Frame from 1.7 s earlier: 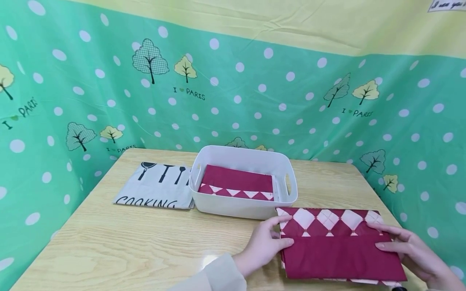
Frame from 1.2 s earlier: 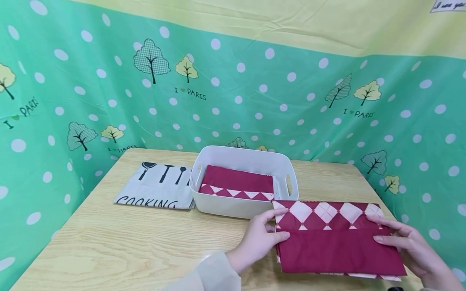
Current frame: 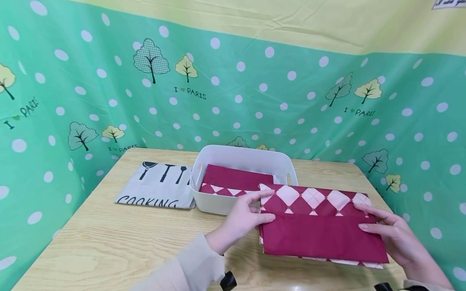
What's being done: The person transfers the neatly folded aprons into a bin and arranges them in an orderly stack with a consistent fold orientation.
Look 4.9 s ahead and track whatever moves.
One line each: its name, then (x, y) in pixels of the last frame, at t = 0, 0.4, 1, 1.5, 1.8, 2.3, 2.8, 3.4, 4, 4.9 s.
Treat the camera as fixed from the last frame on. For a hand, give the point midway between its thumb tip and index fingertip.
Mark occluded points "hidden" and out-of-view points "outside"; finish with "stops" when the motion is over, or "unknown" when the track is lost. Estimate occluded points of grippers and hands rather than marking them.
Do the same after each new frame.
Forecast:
folded burgundy apron with diamond pattern: (320, 224) (316, 221) (309, 217) (301, 213) (297, 211) (289, 206) (281, 202) (273, 197) (266, 193) (259, 181)
left hand: (274, 205) (268, 201) (259, 197) (252, 194) (248, 192) (240, 187) (233, 185) (226, 179) (220, 175) (214, 163)
right hand: (360, 216) (356, 213) (348, 208) (341, 205) (336, 202) (329, 198) (320, 194) (311, 188) (304, 183) (297, 175)

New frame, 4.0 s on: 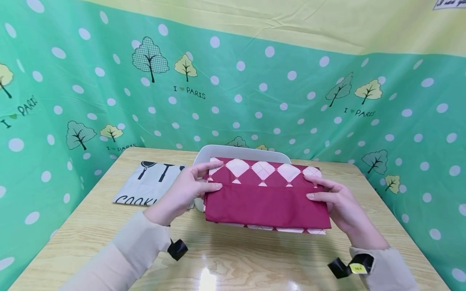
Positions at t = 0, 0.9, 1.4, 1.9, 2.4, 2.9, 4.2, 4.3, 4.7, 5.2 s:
folded burgundy apron with diamond pattern: (266, 194) (258, 181) (256, 177) (253, 169) (250, 167) (247, 169) (244, 173) (244, 173) (240, 184) (240, 184)
left hand: (219, 175) (213, 163) (210, 157) (208, 151) (206, 149) (204, 153) (203, 161) stops
right hand: (304, 184) (297, 175) (292, 170) (292, 162) (293, 161) (289, 163) (285, 170) stops

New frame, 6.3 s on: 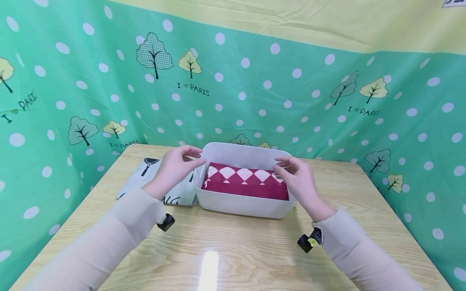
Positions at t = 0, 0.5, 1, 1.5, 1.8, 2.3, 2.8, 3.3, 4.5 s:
left hand: (199, 156) (193, 160) (184, 164) (174, 167) (168, 170) (157, 172) (147, 178) (144, 185) (130, 186)
right hand: (273, 164) (262, 169) (251, 176) (240, 186) (234, 192) (225, 201) (221, 206) (217, 209) (213, 216)

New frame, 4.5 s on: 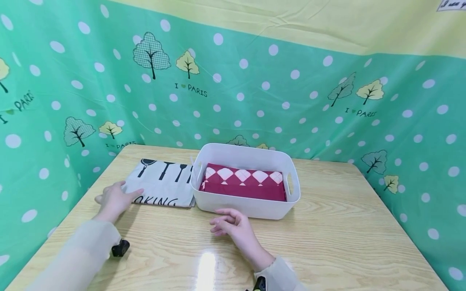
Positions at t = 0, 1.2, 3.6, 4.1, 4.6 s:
folded white apron with cooking utensil print: (157, 183) (157, 183) (146, 219) (150, 218) (154, 217)
left hand: (127, 188) (126, 196) (110, 221) unknown
right hand: (211, 218) (205, 226) (196, 215) (193, 218) (192, 218)

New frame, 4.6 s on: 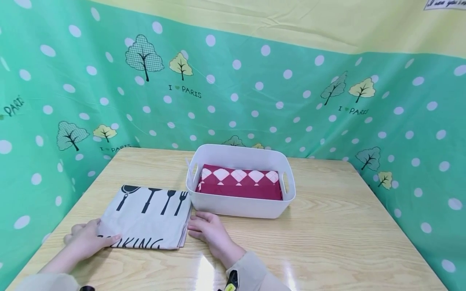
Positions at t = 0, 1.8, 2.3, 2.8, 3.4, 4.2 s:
folded white apron with cooking utensil print: (143, 217) hidden hidden (139, 220) (138, 220) (130, 216)
right hand: (188, 219) (185, 217) (182, 219) (175, 221) (175, 221) (172, 218)

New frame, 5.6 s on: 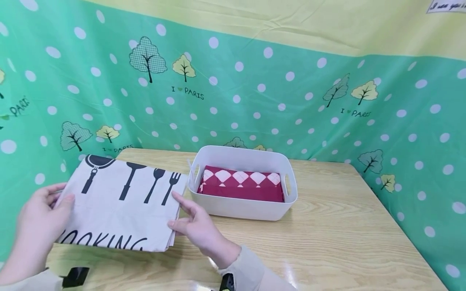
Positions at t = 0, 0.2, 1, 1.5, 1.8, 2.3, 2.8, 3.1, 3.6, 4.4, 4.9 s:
folded white apron with cooking utensil print: (119, 203) (122, 201) (139, 196) (151, 196) (153, 198) (165, 197) (172, 196) (177, 196) (184, 195) (195, 190) (201, 187)
left hand: (58, 189) (60, 187) (84, 184) (100, 183) (107, 188) (114, 186) (122, 179) (131, 180) (137, 180) (148, 174) (154, 172)
right hand: (166, 208) (168, 206) (185, 198) (197, 195) (204, 195) (213, 192) (220, 191) (225, 190) (231, 189) (240, 186) (247, 182)

